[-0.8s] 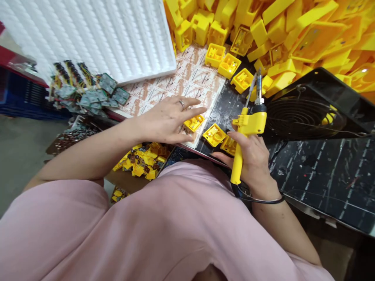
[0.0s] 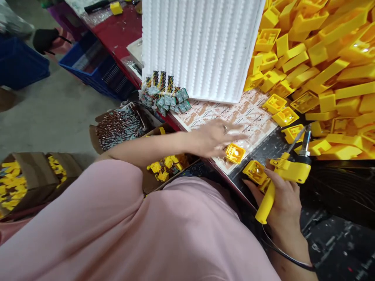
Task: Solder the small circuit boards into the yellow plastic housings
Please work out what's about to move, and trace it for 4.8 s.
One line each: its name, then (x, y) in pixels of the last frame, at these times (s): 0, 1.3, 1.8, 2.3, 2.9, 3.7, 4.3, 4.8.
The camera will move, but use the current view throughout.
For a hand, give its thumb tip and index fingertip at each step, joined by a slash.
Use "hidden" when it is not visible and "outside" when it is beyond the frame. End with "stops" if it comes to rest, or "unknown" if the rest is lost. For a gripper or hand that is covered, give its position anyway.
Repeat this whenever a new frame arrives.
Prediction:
yellow soldering gun: (287, 173) hidden (338, 219) (330, 223) (308, 215) (298, 209) (301, 213) (286, 215)
yellow plastic housing: (267, 184) (280, 190) stops
small green circuit board with wires: hidden (219, 142) hidden hidden (220, 151) hidden hidden hidden
left hand: (223, 145)/(239, 132) (230, 132)/(225, 124) (227, 136)/(224, 135) (228, 147)/(229, 147) (225, 155)/(226, 154) (220, 154)/(218, 153) (219, 150)/(216, 152) (227, 157)/(224, 159)

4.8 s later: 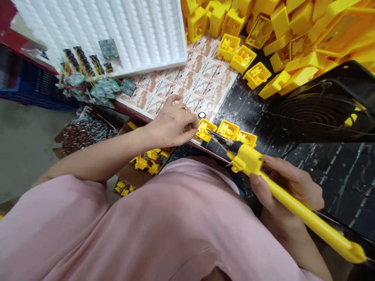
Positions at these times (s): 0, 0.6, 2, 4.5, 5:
yellow soldering gun: (252, 162) (231, 163) (255, 155) hidden (326, 138)
left hand: (193, 127)/(192, 131) (194, 127)/(191, 130) (196, 122)/(195, 122) (227, 144)/(242, 125) (284, 124)/(271, 126)
right hand: (245, 169)/(266, 155) (224, 171)/(238, 178) (250, 163)/(273, 154) unknown

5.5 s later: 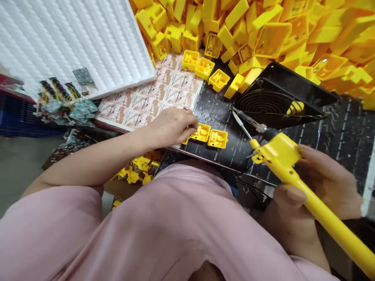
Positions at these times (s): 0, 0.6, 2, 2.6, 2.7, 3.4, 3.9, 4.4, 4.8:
yellow soldering gun: (281, 158) (233, 154) (245, 150) (244, 149) (247, 150) (245, 156) (233, 154) (247, 148) (258, 144)
left hand: (190, 126)/(191, 129) (191, 124)/(189, 125) (193, 125)/(189, 126) (195, 126)/(192, 124) (192, 123)/(192, 124) (190, 127)/(189, 132) (193, 130)/(189, 134) (194, 130)/(188, 133) (201, 146)/(204, 125)
right hand: (267, 182)/(298, 149) (226, 162)/(238, 165) (241, 158)/(246, 164) (239, 156)/(255, 143) (242, 156)/(252, 153) (245, 164)/(251, 152) (235, 166)/(245, 168) (255, 167)/(250, 158) (240, 166)/(246, 146)

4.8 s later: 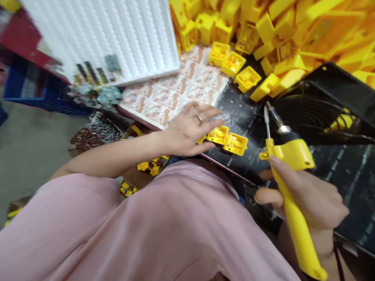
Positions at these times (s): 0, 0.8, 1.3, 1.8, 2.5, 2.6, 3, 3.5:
yellow soldering gun: (288, 160) (248, 128) (239, 119) (240, 139) (243, 169) (240, 169) (238, 169) (264, 169)
yellow plastic housing: (236, 144) (227, 143) (218, 133) stops
small green circuit board with wires: (112, 63) (118, 71) (113, 32) hidden hidden hidden hidden hidden
left hand: (217, 149)/(224, 127) (119, 73)/(125, 68) (125, 17)/(145, 27) (207, 124)/(204, 127) (208, 127)/(203, 129) stops
right hand: (259, 179)/(274, 160) (221, 148)/(231, 128) (213, 142)/(221, 126) unknown

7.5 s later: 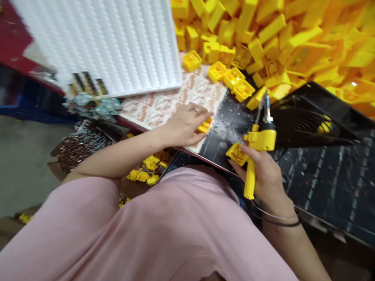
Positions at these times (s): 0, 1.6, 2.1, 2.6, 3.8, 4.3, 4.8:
yellow soldering gun: (259, 144) (263, 138) (263, 139) (259, 139) (259, 139) (260, 139) (267, 141)
white ribbed foam tray: (105, 45) outside outside stops
yellow plastic housing: (237, 154) (228, 146) stops
yellow plastic housing: (204, 125) (211, 135) stops
left hand: (207, 135)/(213, 115) outside outside (121, 6)/(115, 9) outside (152, 31)/(158, 27) (204, 48)/(212, 32)
right hand: (232, 161)/(242, 147) (239, 143)/(252, 129) (239, 143)/(251, 130) (239, 145)/(248, 131) (241, 144)/(241, 136) (240, 145)/(245, 133) (245, 145)/(252, 136)

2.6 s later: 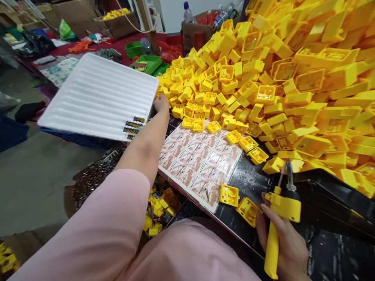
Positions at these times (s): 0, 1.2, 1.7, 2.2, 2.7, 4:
yellow soldering gun: (281, 210) (282, 212) (282, 211) (292, 216) (286, 211) (282, 210)
left hand: (170, 91)/(165, 92) (180, 88)/(176, 86) (186, 105)/(190, 102) (223, 121)/(229, 113) (184, 104)/(181, 100) (186, 97)/(180, 90)
right hand: (259, 209)/(268, 201) (262, 211)/(261, 203) (261, 212)/(265, 201) (266, 213)/(274, 207) (264, 211)/(268, 203) (262, 210)/(261, 202)

